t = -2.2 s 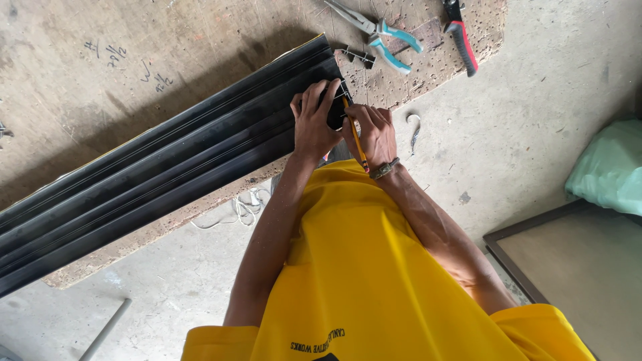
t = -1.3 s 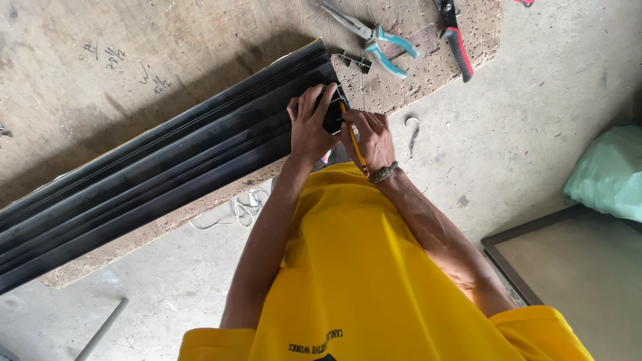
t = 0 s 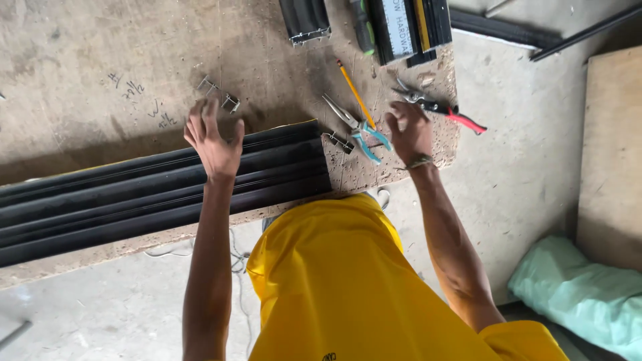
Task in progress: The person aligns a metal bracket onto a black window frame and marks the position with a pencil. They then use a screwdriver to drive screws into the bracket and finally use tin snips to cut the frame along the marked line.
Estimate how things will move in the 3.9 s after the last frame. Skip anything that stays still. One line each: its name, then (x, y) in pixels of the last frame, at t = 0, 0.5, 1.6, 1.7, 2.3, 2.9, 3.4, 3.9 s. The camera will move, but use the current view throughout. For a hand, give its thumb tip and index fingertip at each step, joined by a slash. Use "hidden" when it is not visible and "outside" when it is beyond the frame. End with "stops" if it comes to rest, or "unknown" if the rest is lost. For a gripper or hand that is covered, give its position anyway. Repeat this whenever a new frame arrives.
green-handled screwdriver: (361, 22) (361, 22) (434, 113) (397, 129) (336, 122) (333, 125) (322, 121) (313, 125)
left hand: (243, 120)/(216, 98) (249, 156)/(239, 144) (305, 145)/(289, 119) (315, 149)/(299, 117) (317, 144)/(299, 118) (315, 143)/(298, 117) stops
right hand: (388, 110)/(391, 103) (383, 96)/(386, 91) (465, 62)/(466, 40) (414, 114)/(420, 102) (378, 96)/(354, 117) (357, 114)/(342, 129) (355, 97)/(337, 111) (328, 146)/(334, 145)

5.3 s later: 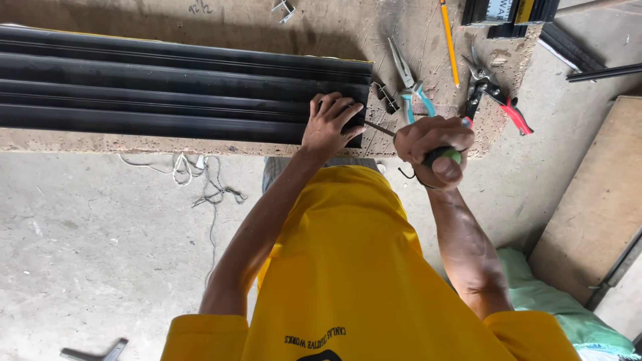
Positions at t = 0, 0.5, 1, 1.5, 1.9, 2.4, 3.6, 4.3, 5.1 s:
green-handled screwdriver: (413, 143) (408, 140) (403, 133) (396, 135) (383, 139) (389, 131) (501, 21) (394, 18) (394, 18)
red-handled tin snips: (485, 93) (485, 93) (485, 93) (485, 93) (485, 93) (485, 93) (485, 93) (485, 93) (511, 111)
left hand: (366, 125)/(362, 106) (365, 123)/(361, 105) (355, 129)/(350, 105) (355, 125)/(350, 104) (356, 125)/(350, 105) (355, 125)/(348, 105) (354, 129)/(349, 107) (356, 130)/(352, 106) (346, 130)/(344, 106)
right hand: (438, 163)/(418, 163) (430, 157)/(412, 158) (437, 141)/(412, 146) (441, 155)/(406, 163) (407, 170)/(392, 175) (439, 149)/(403, 158) (603, 22)/(540, 11) (473, 81)/(506, 63) (482, 153)/(510, 122)

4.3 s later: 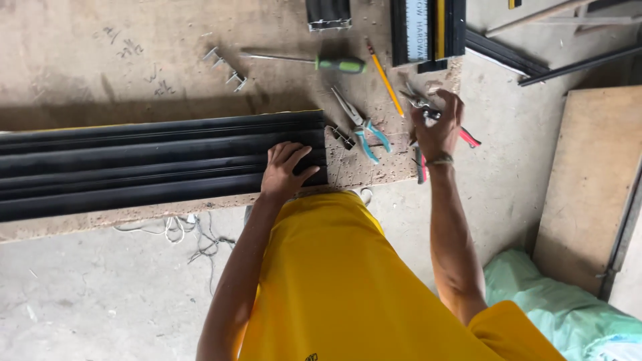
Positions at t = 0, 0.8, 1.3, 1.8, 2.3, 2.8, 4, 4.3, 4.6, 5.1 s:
red-handled tin snips: (433, 118) (451, 129) (370, 218) (353, 203) (336, 182) (328, 177) stops
black frame profile with yellow film: (162, 143) (162, 143) (139, 157) (156, 141) (161, 138) (155, 136) stops
left hand: (318, 166)/(310, 147) (310, 168)/(303, 147) (303, 131)/(293, 104) (299, 125)/(307, 93) (316, 126)/(298, 100) (316, 128)/(301, 98) (315, 126)/(301, 96) (315, 126)/(299, 101) stops
right hand: (413, 107)/(436, 88) (439, 167)/(455, 136) (360, 253)/(361, 228) (346, 232)/(349, 221) (329, 210)/(337, 204) (323, 206)/(330, 201) (319, 205)/(328, 196) (321, 206)/(330, 201) stops

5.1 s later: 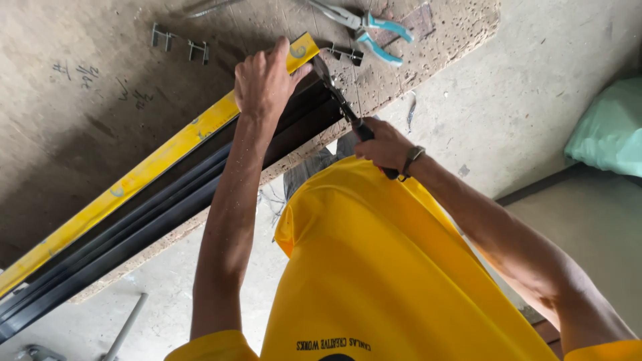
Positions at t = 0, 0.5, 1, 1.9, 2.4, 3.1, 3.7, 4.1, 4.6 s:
right hand: (360, 152)/(365, 142) (359, 147)/(369, 135) (363, 145)/(366, 135) (362, 148)/(374, 144) (364, 152)/(373, 155) (358, 142)/(368, 143) (363, 146)/(374, 149) (350, 140)/(369, 145) (363, 139)/(367, 144)

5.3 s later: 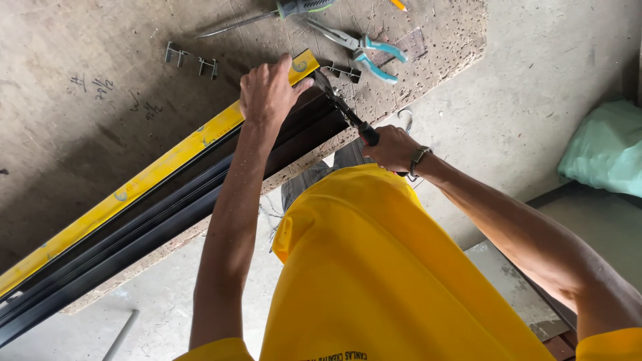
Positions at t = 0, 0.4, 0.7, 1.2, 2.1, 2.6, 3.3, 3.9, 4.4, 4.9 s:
red-handled tin snips: (353, 118) (353, 119) (369, 138) (390, 137) (381, 164) (378, 171) (373, 171) stops
black frame profile with yellow film: (160, 171) (161, 169) (157, 163) (158, 162) (190, 155) stops
black frame profile with white printed film: (171, 215) (171, 215) (171, 215) (171, 215) (198, 214) (205, 217) (207, 217) (202, 223) (202, 221) (217, 214)
left hand: (313, 83)/(286, 61) (312, 82)/(285, 69) (305, 73)/(274, 43) (300, 68)/(279, 38) (341, 122)/(317, 104) (341, 127)/(322, 113) (342, 130)/(324, 114) (341, 128)/(325, 116) stops
right hand: (365, 154)/(376, 153) (365, 149)/(371, 153) (378, 174)/(387, 175) (397, 181)/(408, 179) (390, 205)/(391, 197) (385, 208)/(388, 198) (382, 211)/(379, 186) (384, 210)/(381, 175) (383, 208)/(378, 183) (379, 204)/(386, 200)

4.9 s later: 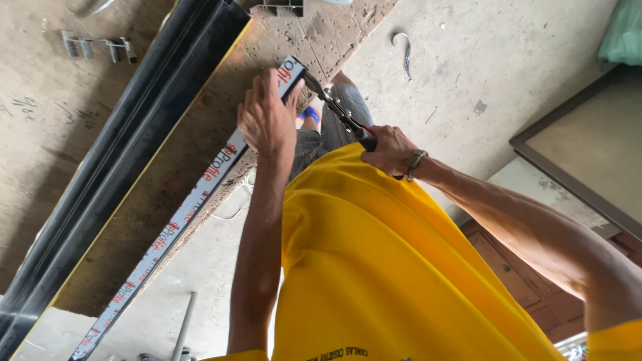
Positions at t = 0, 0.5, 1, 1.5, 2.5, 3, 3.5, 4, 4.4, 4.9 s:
red-handled tin snips: (348, 119) (349, 116) (345, 116) (345, 115) (352, 114) (365, 105) (349, 118) (344, 118) stops
black frame profile with white printed film: (186, 214) (187, 211) (184, 211) (186, 207) (175, 222) (158, 232) (162, 224) (166, 222) stops
left hand: (302, 82)/(274, 75) (301, 80)/(271, 77) (303, 81)/(273, 78) (304, 82)/(273, 79) (300, 83)/(268, 73) (294, 82)/(260, 60) stops
right hand: (367, 157)/(375, 151) (369, 161)/(377, 146) (362, 157)/(375, 148) (363, 151)/(372, 145) (375, 154)/(373, 142) (384, 152)/(385, 141) (374, 160)/(359, 146) (366, 159)/(362, 149) (366, 161)/(355, 150) (363, 162)/(355, 150)

